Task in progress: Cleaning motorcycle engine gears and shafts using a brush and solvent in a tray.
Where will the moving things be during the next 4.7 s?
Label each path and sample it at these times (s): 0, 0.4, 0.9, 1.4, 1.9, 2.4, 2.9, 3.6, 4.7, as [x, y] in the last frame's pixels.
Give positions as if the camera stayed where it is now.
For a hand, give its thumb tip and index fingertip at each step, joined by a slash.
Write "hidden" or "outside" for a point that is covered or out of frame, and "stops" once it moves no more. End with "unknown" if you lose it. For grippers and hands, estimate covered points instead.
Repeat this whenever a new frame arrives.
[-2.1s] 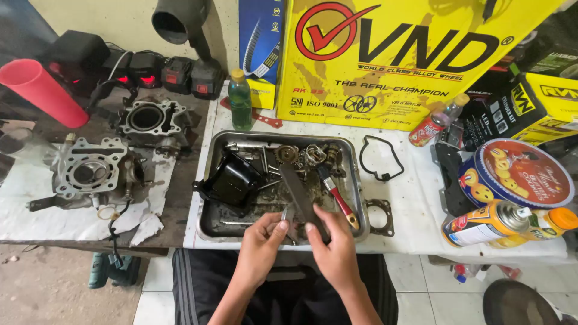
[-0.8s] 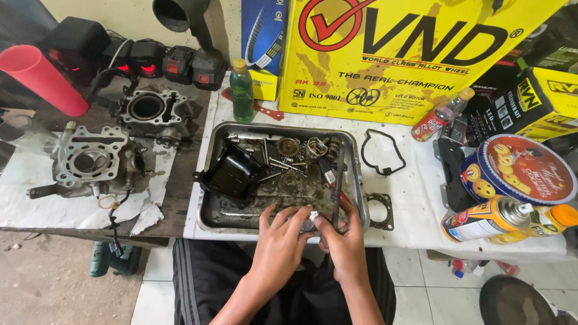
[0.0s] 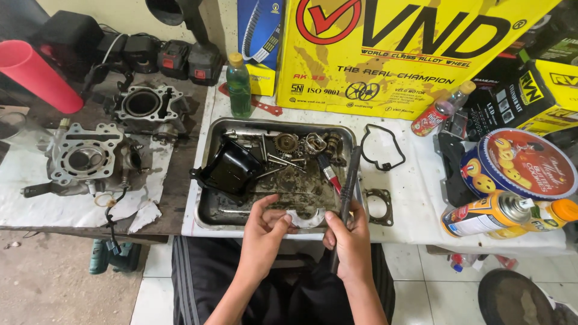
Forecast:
flat dark metal file: [346, 203] [343, 196] [348, 190] [355, 188] [352, 187] [341, 198] [323, 190] [298, 194] [298, 190]
curved silver metal bracket: [305, 220] [303, 221] [301, 215] [305, 212] [306, 220] [308, 218] [298, 202] [284, 198] [287, 197]
left hand: [287, 220]/[278, 197] [286, 221]/[277, 205] [283, 219]/[274, 204] [287, 226]/[276, 211] [289, 231]/[283, 216] [292, 228]/[287, 207] [290, 210]/[290, 200] [274, 206]/[279, 197] [275, 206]/[279, 199]
right hand: [329, 217]/[340, 199] [326, 214]/[340, 197] [328, 216]/[343, 198] [330, 219]/[346, 199] [327, 223]/[343, 198] [325, 216]/[337, 199] [321, 213]/[328, 201] [300, 213]/[300, 197] [305, 212]/[302, 195]

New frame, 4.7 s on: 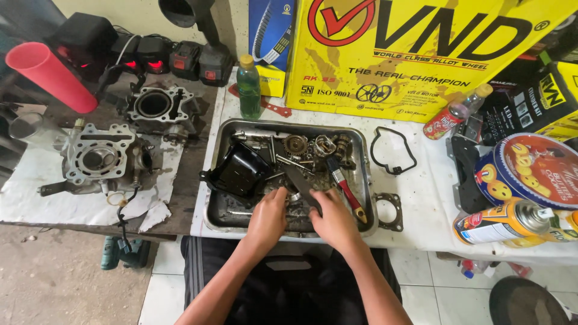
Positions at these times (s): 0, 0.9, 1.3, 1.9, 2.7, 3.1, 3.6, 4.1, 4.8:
flat dark metal file: [304, 190] [318, 188] [305, 182] [304, 185] [305, 186] [310, 196] [313, 195] [308, 190] [319, 196]
left hand: [281, 205]/[285, 199] [286, 206]/[288, 201] [285, 205]/[286, 202] [284, 208]/[287, 202] [285, 211]/[285, 204] [286, 207]/[289, 202] [285, 207]/[288, 201] [286, 212]/[288, 203] [291, 206]/[289, 180]
right hand: [312, 212]/[309, 195] [322, 210]/[324, 192] [313, 206]/[313, 188] [312, 209]/[311, 191] [311, 210]/[311, 190] [316, 218]/[314, 202] [320, 216]/[319, 200] [315, 213]/[316, 193] [326, 222]/[329, 202]

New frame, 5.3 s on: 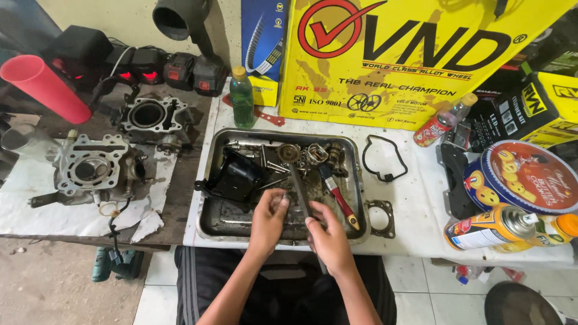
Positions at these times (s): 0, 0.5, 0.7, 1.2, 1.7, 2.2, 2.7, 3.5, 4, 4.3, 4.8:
flat dark metal file: [304, 203] [300, 200] [298, 199] [297, 198] [301, 195] [298, 197] [314, 198] [309, 214] [332, 196] [323, 201] [315, 196]
curved silver metal bracket: [285, 203] [289, 210] [290, 210] hidden hidden hidden [299, 225] [289, 217] [299, 219] [300, 224] [290, 217]
left hand: [285, 203]/[287, 194] [279, 199]/[289, 199] [279, 202]/[288, 204] [279, 197]/[281, 204] [284, 196]/[285, 203] [281, 199]/[281, 204] [294, 203]/[301, 210] [280, 195]/[288, 200] [274, 198]/[295, 205] [283, 214]/[300, 207] [288, 201]/[295, 215]
right hand: [308, 223]/[307, 206] [302, 223]/[304, 204] [300, 226]/[301, 208] [297, 225]/[299, 207] [302, 224]/[305, 207] [298, 226]/[302, 209] [314, 219]/[314, 199] [308, 241]/[313, 217] [306, 230]/[331, 195] [317, 231]/[332, 194] [313, 221]/[319, 196]

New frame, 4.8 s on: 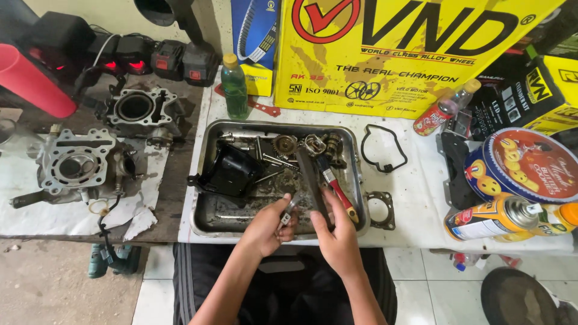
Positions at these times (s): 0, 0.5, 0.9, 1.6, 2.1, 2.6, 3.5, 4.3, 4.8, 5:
flat dark metal file: [314, 190] [306, 188] [303, 195] [299, 194] [313, 185] [327, 189] [344, 209] [329, 201] [330, 208] [367, 239]
curved silver metal bracket: [289, 212] [293, 207] [291, 206] [288, 204] [299, 213] [285, 215] [260, 219] [260, 219] [260, 219] hidden
round toothed cam gear: [284, 144] [284, 144] [284, 144] [284, 144] [284, 144] [284, 144] [284, 144] [287, 143] [290, 146] [284, 161]
left hand: [286, 195]/[294, 210] [286, 200]/[295, 213] [284, 198]/[293, 211] [279, 200]/[288, 212] [291, 212]/[292, 226] [264, 215]/[252, 204] [281, 158]/[276, 154] [278, 139]/[269, 139] [280, 142]/[275, 142] [268, 151]/[271, 155]
right hand: [312, 217]/[319, 191] [310, 216]/[315, 196] [304, 224]/[310, 202] [301, 224]/[307, 201] [315, 211]/[318, 194] [319, 216]/[332, 193] [340, 236]/[349, 212] [341, 200]/[348, 191] [345, 194]/[349, 191] [347, 200]/[349, 182]

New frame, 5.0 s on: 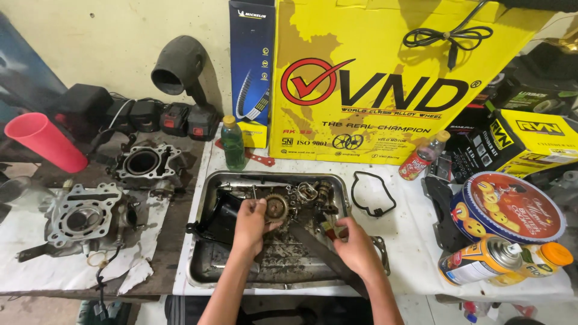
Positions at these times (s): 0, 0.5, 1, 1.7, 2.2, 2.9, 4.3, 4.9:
round toothed cam gear: [275, 209] [283, 247] [274, 235] [282, 234] [282, 222] [280, 228] [281, 231] [276, 233]
red-handled paintbrush: [331, 233] [329, 220] [309, 245] [304, 248] [307, 247] [304, 243] [303, 247] [313, 247]
left hand: [261, 200]/[264, 203] [268, 235]/[285, 232] [259, 220]/[281, 220] [273, 218]/[290, 217] [274, 208]/[292, 209] [270, 212]/[289, 211] [270, 215]/[290, 214] [266, 217]/[286, 216]
right hand: [336, 244]/[338, 227] [336, 230]/[339, 208] [312, 250]/[310, 238] [298, 248]/[297, 240] [297, 245]/[297, 239] [295, 243]/[295, 234] [293, 242]/[296, 232] [304, 244]/[305, 239]

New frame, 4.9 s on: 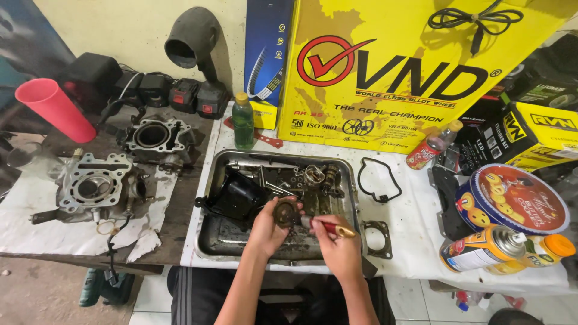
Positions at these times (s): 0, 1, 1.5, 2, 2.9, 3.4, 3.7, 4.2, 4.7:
red-handled paintbrush: [326, 227] [323, 226] [316, 232] [313, 233] [317, 232] [324, 228] [329, 223] [330, 225] [316, 235]
left hand: [274, 198]/[294, 198] [278, 200]/[295, 199] [281, 196]/[299, 196] [279, 199]/[297, 198] [281, 198]/[300, 198] [273, 195]/[285, 204] [268, 193]/[282, 197] [277, 198]/[295, 191] [277, 194]/[299, 190]
right hand: [313, 226]/[314, 220] [310, 227]/[308, 220] [300, 230]/[301, 219] [299, 234]/[298, 226] [301, 232]/[301, 222] [309, 228]/[310, 220] [321, 223]/[321, 216] [321, 224]/[321, 214] [304, 232]/[304, 224]

